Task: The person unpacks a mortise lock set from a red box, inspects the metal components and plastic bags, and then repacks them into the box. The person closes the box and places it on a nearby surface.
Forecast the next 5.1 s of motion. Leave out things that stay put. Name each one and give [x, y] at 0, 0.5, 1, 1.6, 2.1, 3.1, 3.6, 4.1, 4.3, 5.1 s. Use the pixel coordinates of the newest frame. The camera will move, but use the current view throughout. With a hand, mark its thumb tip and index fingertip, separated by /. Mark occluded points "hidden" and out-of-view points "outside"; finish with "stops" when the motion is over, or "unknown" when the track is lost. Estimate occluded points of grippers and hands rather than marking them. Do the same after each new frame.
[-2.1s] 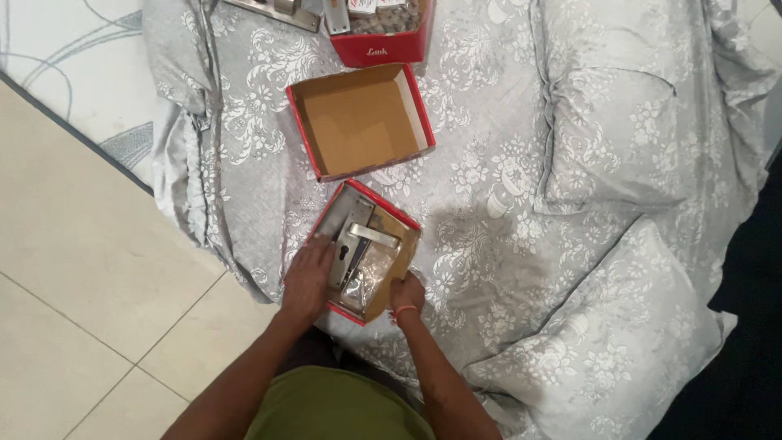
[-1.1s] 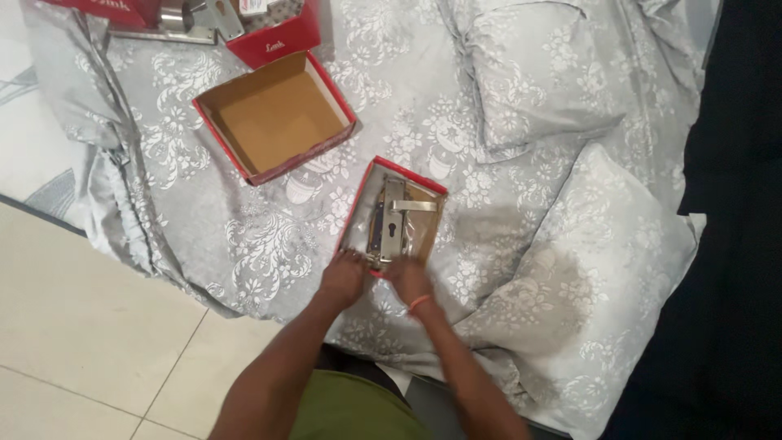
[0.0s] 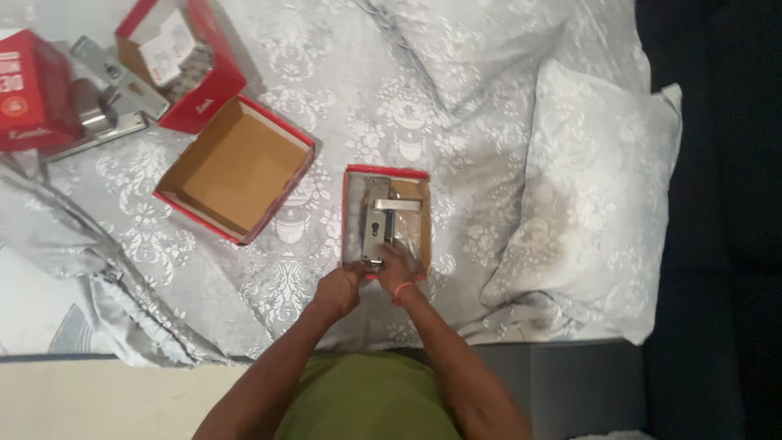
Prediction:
red cardboard box base: [386, 224] [383, 221] [388, 208] [389, 198] [380, 205] [375, 206] [369, 212] [356, 236] [351, 241] [333, 317]
red Designer Mortise Set box lid: [236, 170] [236, 170] [236, 170] [236, 170] [236, 170] [236, 170] [236, 170] [232, 163] [242, 184] [356, 90]
left hand: [352, 285]/[364, 273] [354, 283]/[359, 266] [356, 267]/[360, 239] [360, 256]/[363, 229] [354, 263]/[357, 241] [344, 268]/[350, 240] [351, 285]/[348, 257] [239, 243]/[244, 223] [258, 252]/[266, 238] [337, 173]/[342, 166]
right hand: [386, 266]/[380, 249] [388, 267]/[379, 246] [389, 236]/[387, 216] [377, 221]/[376, 194] [401, 206]/[391, 195] [410, 220]/[424, 196] [390, 258]/[403, 232] [353, 267]/[360, 254] [356, 262]/[360, 257] [397, 197]/[370, 197]

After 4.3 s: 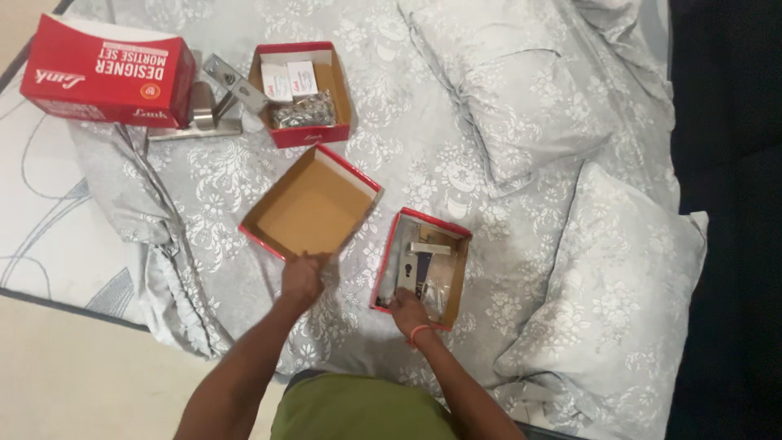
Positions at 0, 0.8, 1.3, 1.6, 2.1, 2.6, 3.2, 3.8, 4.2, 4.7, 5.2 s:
red cardboard box base: [422, 269] [425, 317] [425, 317] [425, 317] [425, 317] [425, 317] hidden hidden hidden hidden hidden
red Designer Mortise Set box lid: [310, 207] [434, 154] [455, 226] [439, 244] [429, 245] [430, 246] [427, 253] [426, 260] [426, 257] [414, 266] [408, 265]
left hand: [313, 268]/[322, 257] [415, 213]/[420, 208] [407, 256]/[413, 253] [408, 261]/[409, 271] [392, 270]/[387, 282] [404, 274]/[396, 284] [386, 276]/[382, 289] [385, 293]/[380, 294] [373, 284]/[366, 282] [373, 282]/[368, 278] [370, 259]/[372, 251]
right hand: [392, 300]/[395, 297] [450, 247]/[421, 244] [493, 275]/[475, 268] [480, 283]/[463, 278] [467, 285]/[452, 292] [474, 285]/[457, 288] [465, 289]/[456, 294] [457, 298]/[449, 304] [451, 297]/[449, 304] [445, 295]/[442, 298] [439, 296]/[435, 301]

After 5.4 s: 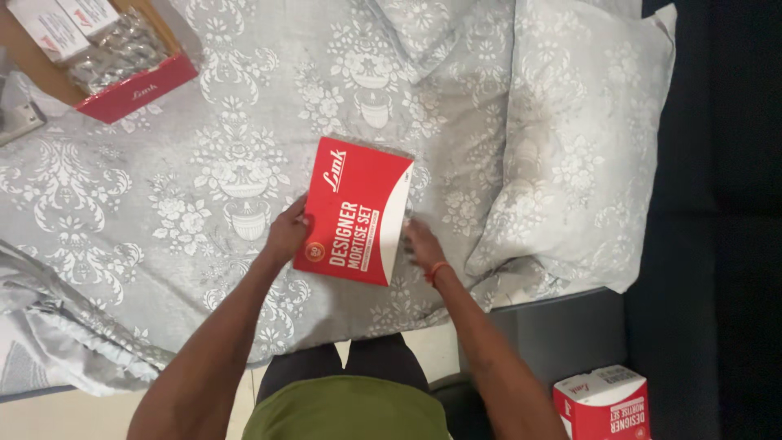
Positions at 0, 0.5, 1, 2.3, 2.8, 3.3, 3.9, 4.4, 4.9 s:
red Designer Mortise Set box lid: [354, 210] [356, 211] [349, 212] [359, 250] [514, 304] [570, 323] [605, 351] [608, 332] [609, 318]
left hand: [305, 219]/[303, 196] [310, 212]/[310, 187] [296, 234]/[300, 224] [297, 262]/[309, 259] [458, 296]/[452, 286] [525, 297]/[514, 297] [556, 333]/[555, 334] [549, 318]/[546, 317] [555, 317]/[548, 305]
right hand: [405, 224]/[407, 221] [402, 196]/[407, 153] [380, 235]/[389, 218] [370, 308]/[378, 289] [510, 366]/[496, 348] [571, 369]/[553, 366] [598, 395]/[586, 392] [591, 380]/[583, 380] [604, 402]/[601, 422]

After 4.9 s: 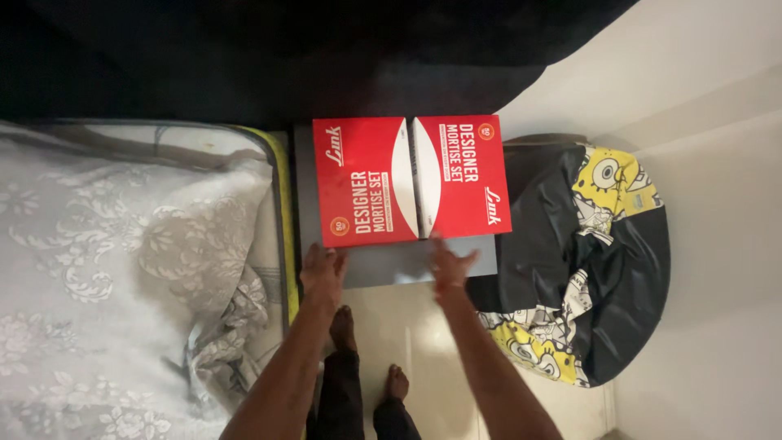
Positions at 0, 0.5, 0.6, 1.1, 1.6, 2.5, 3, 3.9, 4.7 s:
red Designer Mortise Set box lid: [365, 181] [370, 184] [371, 187] [374, 197] [375, 214] [313, 327] stops
closed red Designer Mortise Set box: [462, 176] [466, 185] [466, 188] [467, 193] [466, 203] [441, 182] [441, 182] [441, 182] hidden
left hand: [332, 252]/[320, 244] [339, 239]/[335, 231] [346, 240]/[337, 232] [366, 276]/[353, 247] [354, 296]/[345, 257] [295, 315]/[294, 289] [182, 355]/[186, 336] outside/[179, 435] outside
right hand: [440, 242]/[460, 245] [471, 231]/[501, 223] [469, 231]/[502, 218] [425, 271]/[423, 241] [415, 291]/[415, 278] [374, 295]/[381, 267] [295, 313]/[295, 289] [264, 394]/[255, 370] outside

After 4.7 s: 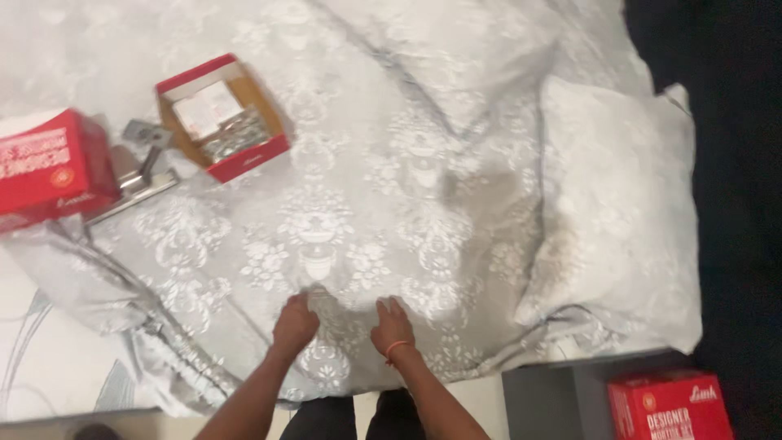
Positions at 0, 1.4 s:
open red box of small cartons and bagged hardware: [222, 117] [195, 84]
left hand: [311, 314]/[304, 293] [235, 168]/[212, 135]
right hand: [378, 327]/[380, 299] [300, 266]/[299, 248]

